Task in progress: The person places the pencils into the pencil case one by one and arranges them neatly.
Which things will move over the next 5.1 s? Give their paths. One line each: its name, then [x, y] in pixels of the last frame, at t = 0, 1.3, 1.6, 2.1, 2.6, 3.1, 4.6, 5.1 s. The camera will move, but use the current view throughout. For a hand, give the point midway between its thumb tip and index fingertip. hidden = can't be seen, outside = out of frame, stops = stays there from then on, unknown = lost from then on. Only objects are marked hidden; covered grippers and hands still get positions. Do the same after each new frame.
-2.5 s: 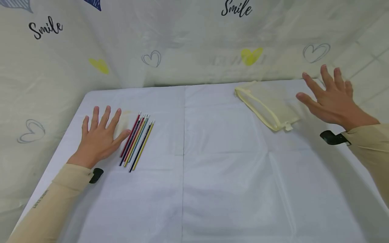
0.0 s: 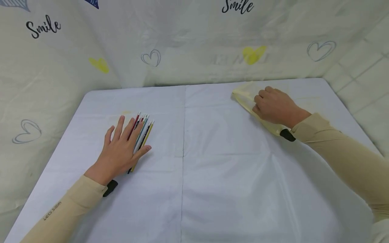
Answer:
translucent yellow zippered pencil case: [263, 108] [265, 128] [259, 131] [265, 133] [260, 133] [260, 131] [262, 129] [264, 129]
left hand: [150, 135] [152, 138] [152, 140] [154, 141] [153, 141] [154, 141] [158, 141] [158, 142]
right hand: [268, 106] [269, 127] [264, 128] [265, 126] [262, 131] [266, 130] [269, 130] [272, 130]

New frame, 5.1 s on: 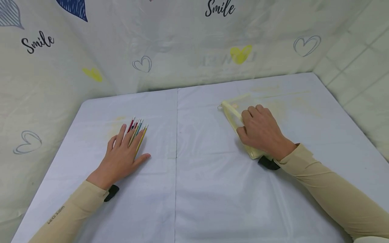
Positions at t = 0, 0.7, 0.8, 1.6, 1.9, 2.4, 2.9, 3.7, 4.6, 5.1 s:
black and white striped pencil: [135, 147] [135, 147] [135, 147] [135, 147] [135, 147] [136, 151] [137, 150] [147, 143] [197, 125] [215, 122]
left hand: [150, 144] [149, 144] [149, 144] [145, 143] [146, 142] [144, 146] [144, 147] [153, 131] [194, 116] [212, 113]

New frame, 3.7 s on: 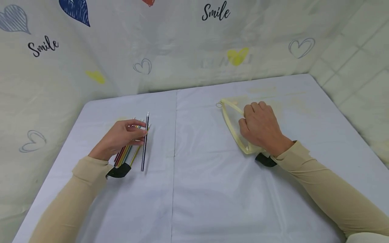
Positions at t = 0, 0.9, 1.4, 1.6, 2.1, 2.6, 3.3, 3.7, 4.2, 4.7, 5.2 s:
black and white striped pencil: [145, 142] [193, 124] [210, 122] [217, 122] [230, 125] [235, 126] [235, 128] [237, 128] hidden hidden hidden
left hand: [151, 130] [191, 116] [209, 113] [215, 113] [229, 115] [236, 118] [236, 120] [239, 119] [225, 118] [187, 118] [158, 125]

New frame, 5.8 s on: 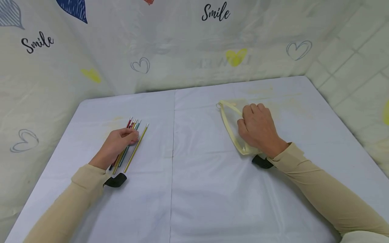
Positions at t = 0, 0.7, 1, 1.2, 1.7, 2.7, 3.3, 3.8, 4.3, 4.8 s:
yellow striped pencil: [136, 149] [140, 150] [143, 151] [147, 150] [167, 143] [213, 126] [231, 127] [236, 128] [239, 128] hidden
left hand: [143, 133] [148, 144] [151, 143] [153, 141] [169, 133] [209, 118] [228, 118] [234, 120] [238, 120] [234, 119]

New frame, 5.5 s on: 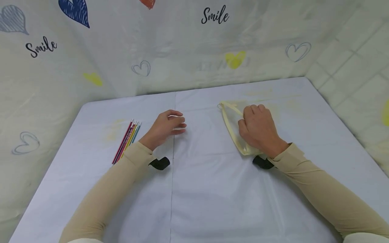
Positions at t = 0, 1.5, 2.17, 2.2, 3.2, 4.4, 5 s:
red patterned pencil: hidden [123, 143] [123, 143] [123, 143] [123, 140] [164, 138] [192, 127]
left hand: [188, 117] [127, 130] [131, 134] [131, 135] [132, 133] [168, 130] [193, 119]

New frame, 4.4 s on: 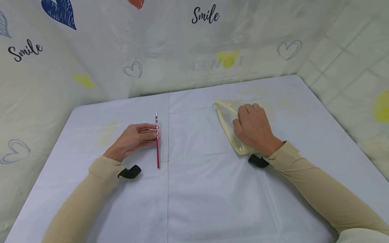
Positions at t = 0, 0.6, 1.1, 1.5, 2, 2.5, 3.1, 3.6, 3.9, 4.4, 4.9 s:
red patterned pencil: [157, 140] [186, 128] [202, 121] [213, 122] [224, 121] [227, 122] [231, 124] hidden hidden hidden hidden
left hand: [161, 132] [186, 120] [201, 115] [213, 115] [227, 117] [230, 119] [235, 120] [232, 118] [218, 117] [187, 115] [159, 119]

